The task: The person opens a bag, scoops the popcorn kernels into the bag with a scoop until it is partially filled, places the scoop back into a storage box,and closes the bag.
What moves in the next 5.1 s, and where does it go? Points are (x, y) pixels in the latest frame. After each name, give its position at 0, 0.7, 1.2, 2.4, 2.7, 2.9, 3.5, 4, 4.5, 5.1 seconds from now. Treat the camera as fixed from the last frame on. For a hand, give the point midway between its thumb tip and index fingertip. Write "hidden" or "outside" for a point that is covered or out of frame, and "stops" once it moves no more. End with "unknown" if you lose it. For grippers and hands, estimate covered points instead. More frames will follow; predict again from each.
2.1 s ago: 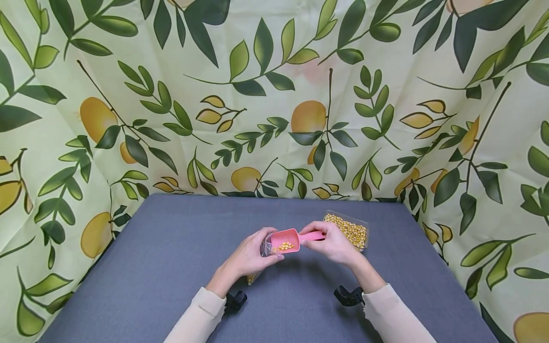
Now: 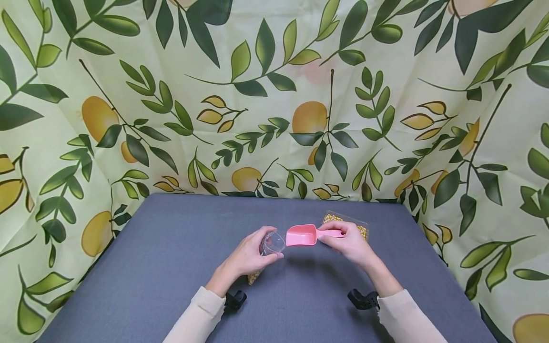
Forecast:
pink plastic scoop: (308, 234) (319, 233) (329, 232) (353, 230) (357, 231) (358, 233) (360, 235) (356, 236) (353, 235) (350, 234)
right hand: (323, 237) (334, 236) (345, 234) (370, 234) (373, 235) (374, 236) (374, 239) (370, 239) (366, 238) (360, 238)

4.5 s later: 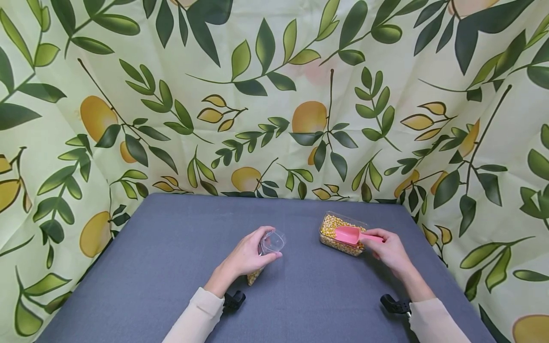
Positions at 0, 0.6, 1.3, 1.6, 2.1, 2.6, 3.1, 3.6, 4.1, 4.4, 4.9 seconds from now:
pink plastic scoop: (353, 235) (350, 235) (347, 234) (347, 234) (345, 233) (344, 233) (347, 232) (348, 229) (349, 227) (348, 227) (344, 227)
right hand: (366, 239) (360, 238) (357, 238) (356, 238) (354, 237) (352, 238) (356, 237) (359, 236) stops

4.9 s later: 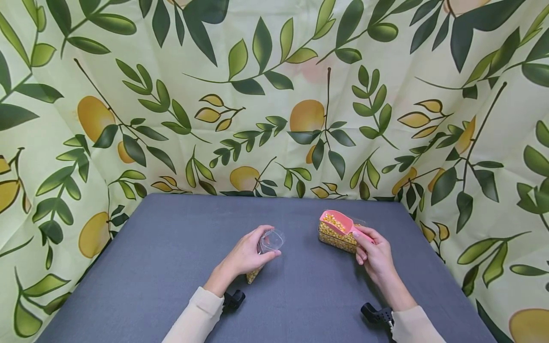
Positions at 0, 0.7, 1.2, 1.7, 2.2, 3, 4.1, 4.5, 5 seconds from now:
pink plastic scoop: (342, 225) (336, 226) (331, 226) (324, 228) (318, 228) (308, 230) (299, 235) (296, 235) (293, 236)
right hand: (359, 232) (353, 232) (348, 232) (342, 233) (337, 234) (326, 235) (315, 240) (312, 239) (308, 238)

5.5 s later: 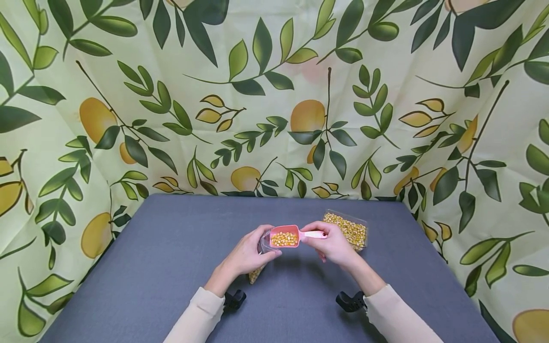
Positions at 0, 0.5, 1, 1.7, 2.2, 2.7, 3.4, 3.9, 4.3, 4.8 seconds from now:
pink plastic scoop: (292, 236) (291, 237) (289, 236) (290, 237) (292, 236) (296, 234) (307, 230) (317, 229) (328, 227) (336, 225)
right hand: (304, 238) (303, 238) (301, 239) (301, 239) (303, 238) (309, 236) (321, 234) (331, 232) (344, 229) (353, 228)

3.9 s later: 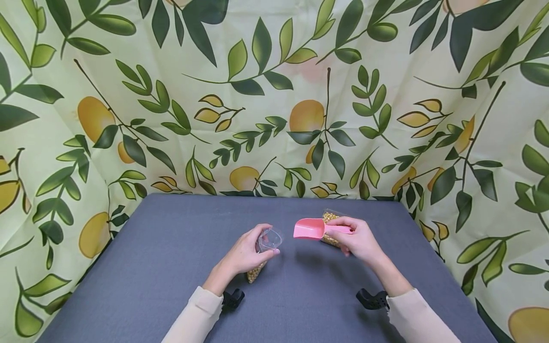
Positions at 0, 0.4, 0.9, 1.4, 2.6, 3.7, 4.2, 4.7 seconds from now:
pink plastic scoop: (316, 229) (327, 226) (335, 225) (343, 224) (360, 224) (365, 226) (363, 227) (361, 227)
right hand: (330, 231) (343, 229) (351, 228) (360, 226) (377, 227) (380, 229) (377, 229) (373, 229)

